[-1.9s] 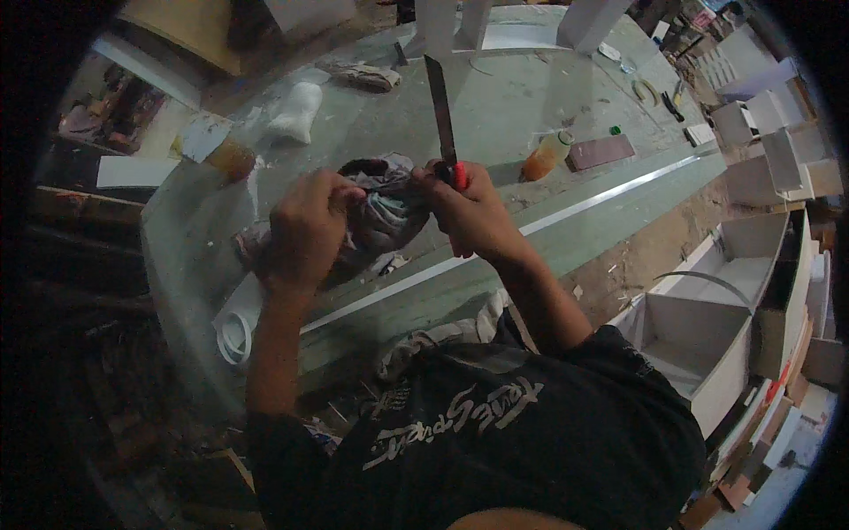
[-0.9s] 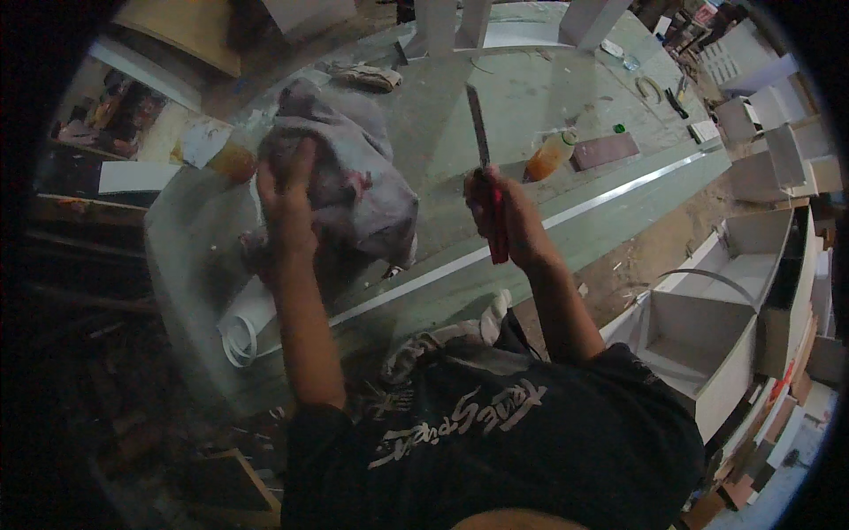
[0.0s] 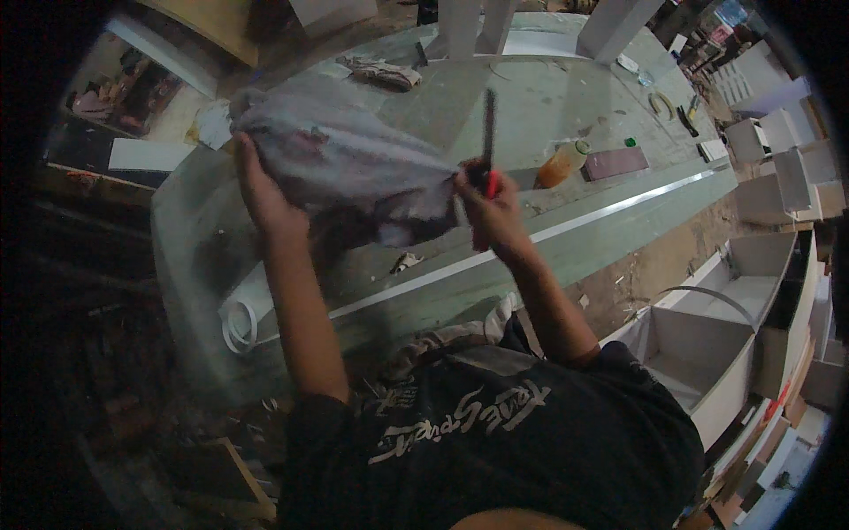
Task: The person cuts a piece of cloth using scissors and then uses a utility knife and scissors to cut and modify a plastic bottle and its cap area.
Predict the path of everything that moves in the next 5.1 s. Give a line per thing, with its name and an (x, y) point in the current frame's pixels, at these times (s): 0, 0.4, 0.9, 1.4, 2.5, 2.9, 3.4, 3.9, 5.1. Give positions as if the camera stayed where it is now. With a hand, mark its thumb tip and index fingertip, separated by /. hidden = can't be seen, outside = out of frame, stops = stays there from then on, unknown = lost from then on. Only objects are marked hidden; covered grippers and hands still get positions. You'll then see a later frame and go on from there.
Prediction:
large stained grey cloth: (352, 166) (371, 158) (341, 167) (347, 183) (399, 160) (397, 185) (428, 187) (387, 191) (394, 188)
red utility knife: (488, 175) (538, 116) (565, 118) (453, 199) (507, 104) (523, 157) (462, 216) (458, 201) (388, 204)
left hand: (236, 133)/(260, 127) (219, 147)/(215, 151) (181, 179)/(184, 165) (225, 75)/(237, 71) (304, 190)/(305, 198) (346, 230)/(336, 187) (410, 254)/(380, 189) (297, 207)/(297, 193) (275, 210)/(276, 186)
right hand: (454, 183)/(458, 178) (498, 129)/(497, 114) (524, 121)/(520, 119) (438, 257)/(432, 228) (506, 59)/(501, 68) (488, 147)/(501, 137) (428, 221)/(432, 223) (427, 206)/(426, 217) (394, 215)/(393, 238)

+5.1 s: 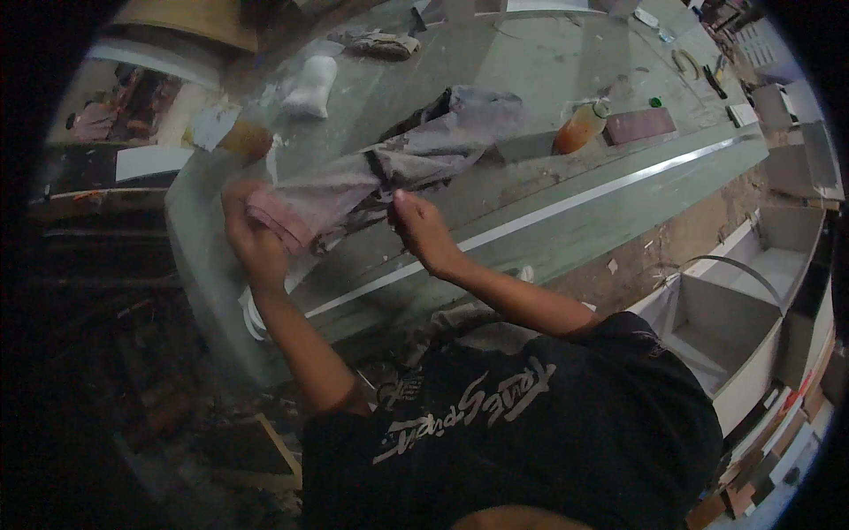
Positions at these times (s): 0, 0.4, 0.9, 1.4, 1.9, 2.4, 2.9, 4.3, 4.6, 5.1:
large stained grey cloth: (391, 170) (371, 170) (365, 191) (462, 260) (453, 244) (362, 218) (408, 233) (326, 208) (325, 210) (314, 220)
red utility knife: (389, 185) (392, 172) (470, 127) (685, 145) (654, 133) (534, 178) (528, 221) (429, 270) (401, 279) (433, 290)
left hand: (268, 208)/(266, 184) (272, 184)/(282, 164) (286, 218)/(265, 216) (461, 414)/(430, 403) (500, 422)/(466, 430) (450, 306)/(406, 326) (383, 119)/(338, 120) (297, 103)/(276, 120) (294, 101)/(274, 127) (277, 133)/(267, 157)
right hand: (394, 198)/(397, 220) (360, 181)/(369, 161) (415, 139)/(420, 128) (507, 183)/(505, 162) (514, 218)/(516, 187) (502, 230)/(495, 199) (534, 275)/(475, 278) (441, 252)/(466, 293) (389, 278)/(431, 280) (438, 268)/(486, 277)

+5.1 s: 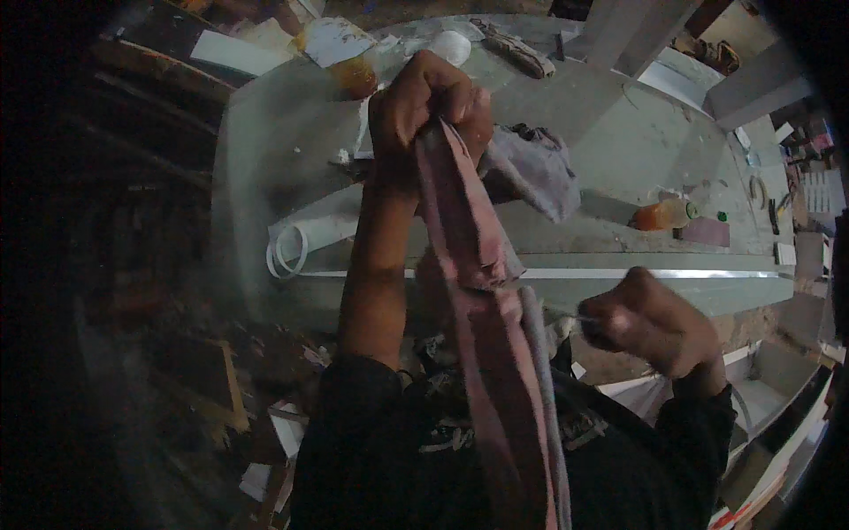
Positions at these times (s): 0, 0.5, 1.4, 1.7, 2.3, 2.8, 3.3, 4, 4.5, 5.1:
large stained grey cloth: (484, 199) (486, 194) (497, 186) (497, 190) (501, 180) (463, 179) (470, 184) stops
small pink cloth piece: hidden hidden hidden hidden (530, 397) (530, 397) (562, 492) (500, 242) (485, 252) (519, 251)
red utility knife: (581, 318) (609, 297) (606, 283) (542, 313) (715, 206) (591, 203) (621, 234) (594, 203) (568, 239) (583, 264)
left hand: (488, 93)/(463, 108) (495, 99)/(462, 102) (480, 84)/(466, 95) (496, 111)/(472, 114) (482, 98)/(459, 95) (427, 135)/(404, 92) (564, 392)/(607, 306) (492, 228)/(494, 211) (458, 211)/(462, 185) (497, 197)/(486, 181)
right hand: (618, 306)/(615, 322) (622, 303)/(633, 331) (654, 292)/(629, 304) (605, 315)/(616, 349) (643, 278)/(620, 275) (629, 218)/(623, 272) (631, 224)/(621, 262) (574, 203)/(578, 205) (546, 244)/(542, 244) (572, 267)/(572, 279)

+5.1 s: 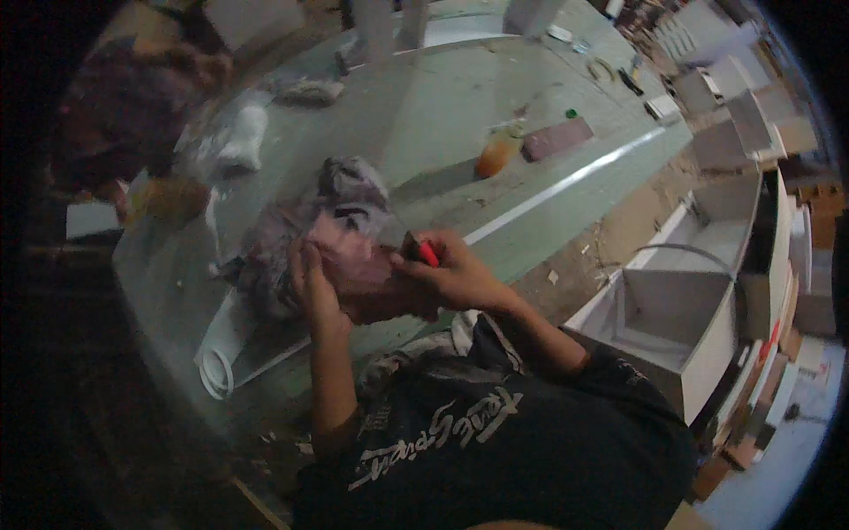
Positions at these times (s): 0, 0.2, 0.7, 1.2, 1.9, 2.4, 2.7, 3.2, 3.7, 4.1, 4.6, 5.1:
small pink cloth piece: (365, 272) (404, 265) (430, 272) (478, 223) (495, 144) (485, 150) (483, 153) (493, 152) (496, 152) (499, 150) (503, 143) (492, 150)
red utility knife: (423, 249) (502, 245) (552, 257) (590, 219) (569, 115) (554, 115) (552, 118) (551, 117) (552, 109) stops
green bottle cap: (570, 114) (570, 114) (570, 114) (570, 114) (570, 114) (570, 114) (570, 114) (570, 114) (573, 116) (567, 96) hidden hidden
left hand: (316, 241)/(308, 230) (364, 236)/(365, 231) (388, 244)/(389, 244) (436, 192)/(432, 192) (473, 127)/(451, 111) (516, 143)/(495, 132) (513, 142)/(499, 134) (510, 142)/(500, 137) (513, 143)/(502, 136) (518, 142)/(505, 133) (523, 146)/(507, 132) (514, 149)/(499, 133)
right hand: (400, 262)/(409, 272) (445, 262)/(450, 271) (497, 289)/(500, 288) (540, 234)/(537, 238) (521, 125)/(523, 138) (508, 133)/(510, 146) (506, 137)/(510, 146) (527, 137)/(533, 127) (567, 121)/(570, 112) (561, 104)/(559, 98) (513, 136)/(511, 126) (506, 151)/(503, 128)

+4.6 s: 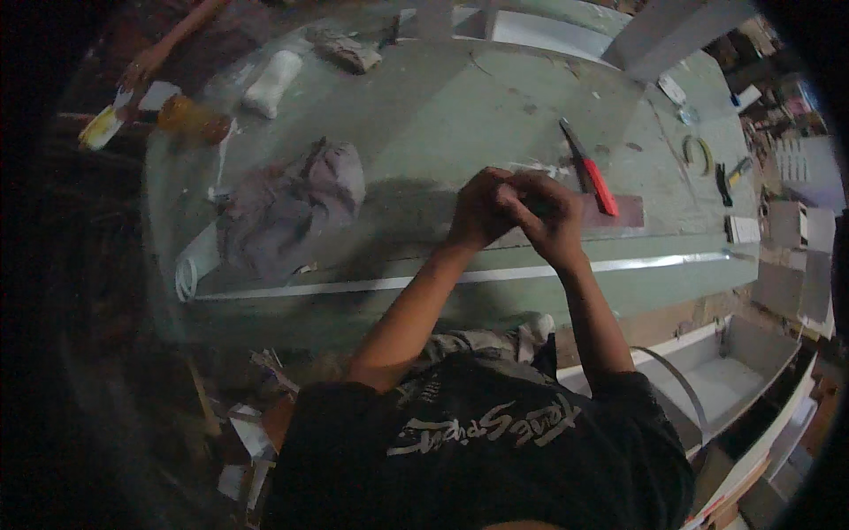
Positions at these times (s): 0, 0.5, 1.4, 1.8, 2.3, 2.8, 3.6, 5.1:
green bottle cap: hidden hidden hidden (533, 222) (545, 227) (570, 239) (513, 197) (496, 195)
left hand: (530, 209)/(517, 184) (517, 208)/(504, 182) (539, 202)/(530, 197) (529, 197)/(520, 200) (527, 196)/(523, 193) (522, 199)/(517, 189) stops
right hand: (503, 199)/(512, 184) (492, 211)/(502, 182) (501, 208)/(505, 194) (504, 208)/(509, 212) (541, 224)/(538, 213) (526, 263)/(603, 173) (521, 212)/(498, 167) (494, 198)/(508, 166)

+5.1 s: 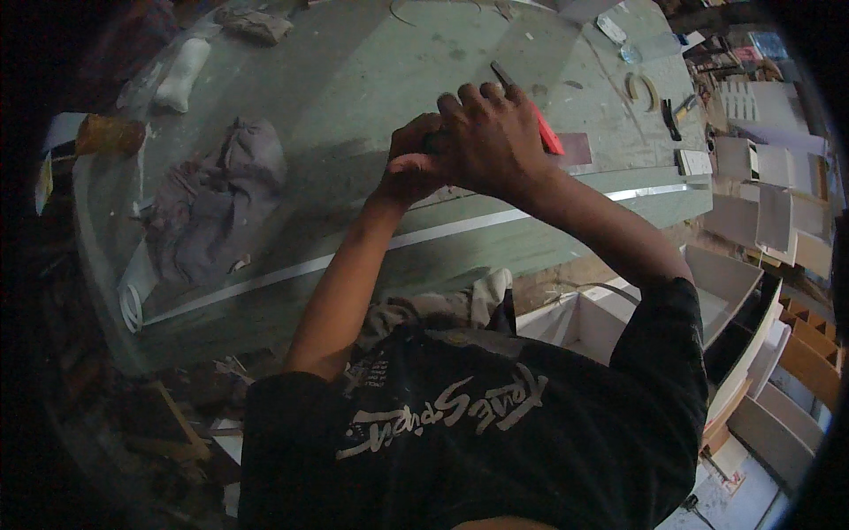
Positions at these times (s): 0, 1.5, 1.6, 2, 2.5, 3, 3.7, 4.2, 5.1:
right hand: (430, 147)/(442, 112) (460, 155)/(439, 134) (460, 157)/(439, 135) (439, 156)/(445, 127) (447, 158)/(454, 135) (447, 152)/(435, 126) (454, 149)/(436, 124) (440, 152)/(444, 121) (436, 153)/(433, 122)

